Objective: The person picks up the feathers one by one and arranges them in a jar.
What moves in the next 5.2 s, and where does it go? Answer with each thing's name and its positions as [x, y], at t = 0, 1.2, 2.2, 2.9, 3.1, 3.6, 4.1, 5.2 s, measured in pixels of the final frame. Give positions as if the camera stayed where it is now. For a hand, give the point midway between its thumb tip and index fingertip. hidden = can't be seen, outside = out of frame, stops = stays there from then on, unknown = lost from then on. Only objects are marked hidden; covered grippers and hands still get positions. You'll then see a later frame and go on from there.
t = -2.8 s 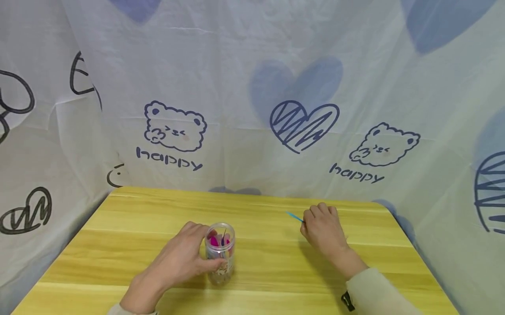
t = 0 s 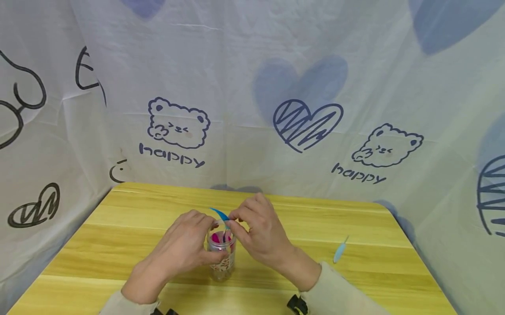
bright blue feather: [223, 217] [223, 244] [224, 248] stops
pale blue feather: [340, 251] [340, 251] [340, 251] [340, 251] [340, 251] [340, 252] [340, 252] [336, 236]
right hand: [228, 218] [226, 228] [232, 224] [269, 225] [279, 228] [313, 236] [336, 242] [334, 236]

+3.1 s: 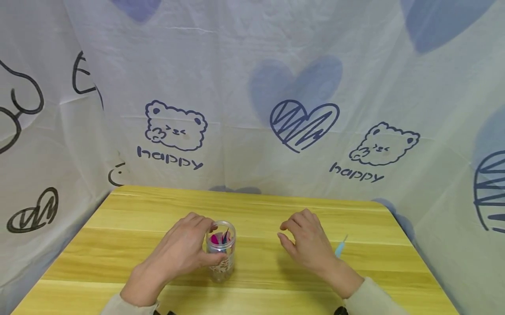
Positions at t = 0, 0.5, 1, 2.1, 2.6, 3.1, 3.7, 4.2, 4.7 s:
pale blue feather: [340, 249] [339, 250] [339, 251] [335, 235] [332, 237] [325, 227] [312, 221] [299, 216] [274, 208]
right hand: [278, 228] [312, 236] [336, 241] [333, 236] [332, 239] [324, 226] [314, 219] [302, 212] [276, 206]

